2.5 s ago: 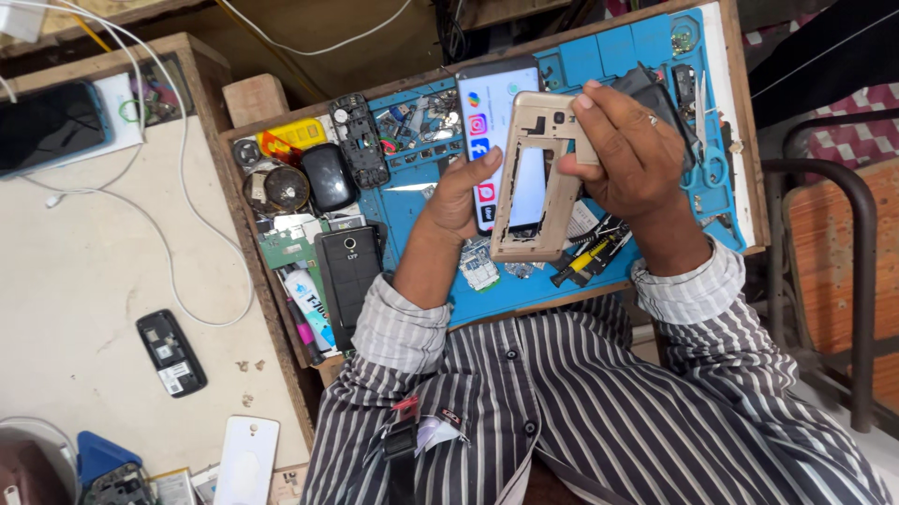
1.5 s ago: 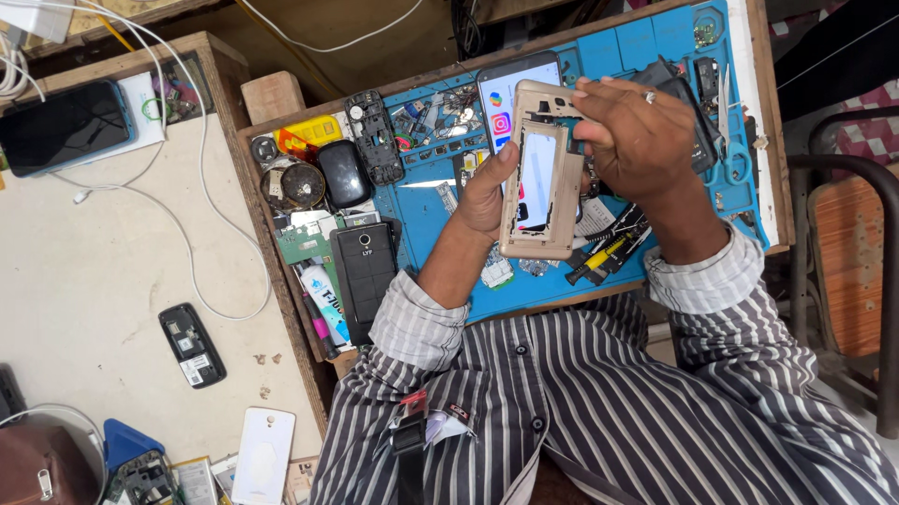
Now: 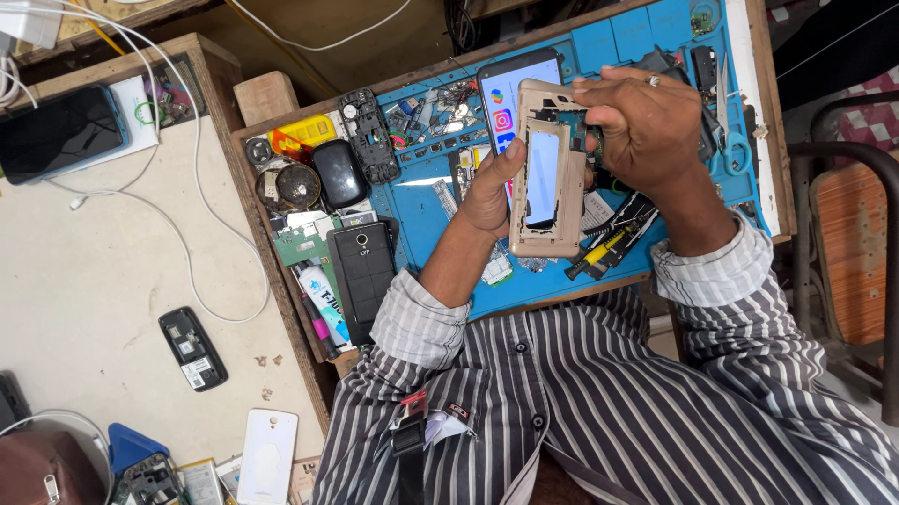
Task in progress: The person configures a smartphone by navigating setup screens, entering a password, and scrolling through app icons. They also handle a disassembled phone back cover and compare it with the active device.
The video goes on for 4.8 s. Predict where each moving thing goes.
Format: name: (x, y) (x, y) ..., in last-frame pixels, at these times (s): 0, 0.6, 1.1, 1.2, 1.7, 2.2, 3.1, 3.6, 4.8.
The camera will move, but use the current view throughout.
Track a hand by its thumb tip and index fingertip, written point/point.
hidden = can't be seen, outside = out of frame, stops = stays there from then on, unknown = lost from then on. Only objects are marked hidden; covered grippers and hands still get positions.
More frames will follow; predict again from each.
black smartphone with lit screen: (528, 140) (508, 136) (507, 139) (507, 137) (506, 131) (485, 120) (463, 116) (463, 112) (456, 106)
gold phone back housing frame: (551, 168) (535, 168) (535, 174) (537, 172) (538, 164) (611, 142) (675, 113) stops
left hand: (516, 144)/(574, 123) (487, 154)/(559, 126) (491, 175)/(547, 123) (492, 178)/(546, 126) (484, 170)/(548, 122) (441, 136)/(523, 85) (421, 123)/(484, 71) (405, 124)/(490, 66) (384, 110)/(481, 58)
right hand: (580, 113)/(585, 99) (557, 161)/(571, 99) (567, 138)/(576, 80) (565, 134)/(571, 77) (573, 126)/(579, 76) (676, 98)/(669, 69) (739, 41)/(726, 32) (713, 69)/(715, 41) (547, 163)/(546, 115)

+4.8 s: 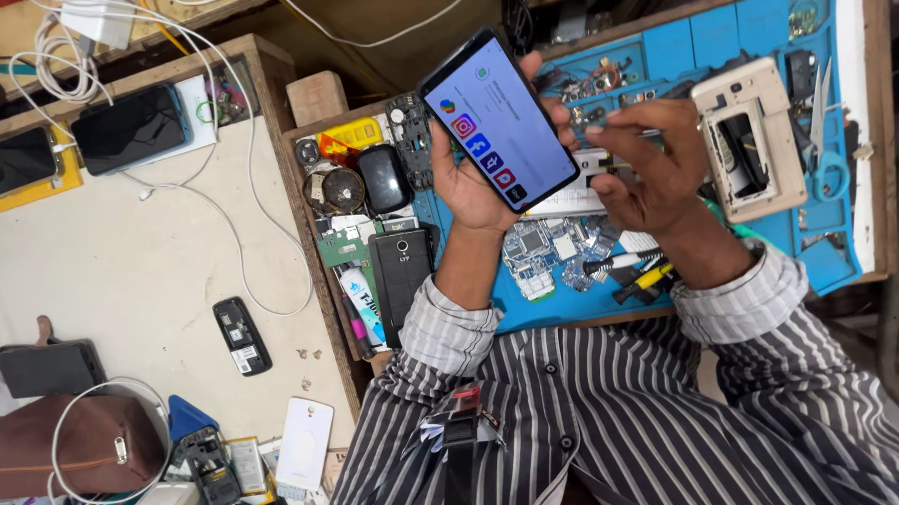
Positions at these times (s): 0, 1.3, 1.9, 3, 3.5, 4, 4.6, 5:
black smartphone with lit screen: (499, 121) (491, 117) (491, 117) (528, 125) (525, 122) (521, 121) stops
left hand: (426, 123)/(528, 71) (423, 118)/(521, 73) (419, 111)/(516, 68) (465, 107)/(559, 84) (461, 106)/(557, 83) (452, 108)/(551, 79) stops
right hand: (590, 185)/(593, 133) (560, 220)/(560, 160) (574, 147)/(579, 143) (590, 131)/(585, 124) (595, 139)/(583, 125) (590, 139)/(579, 117) stops

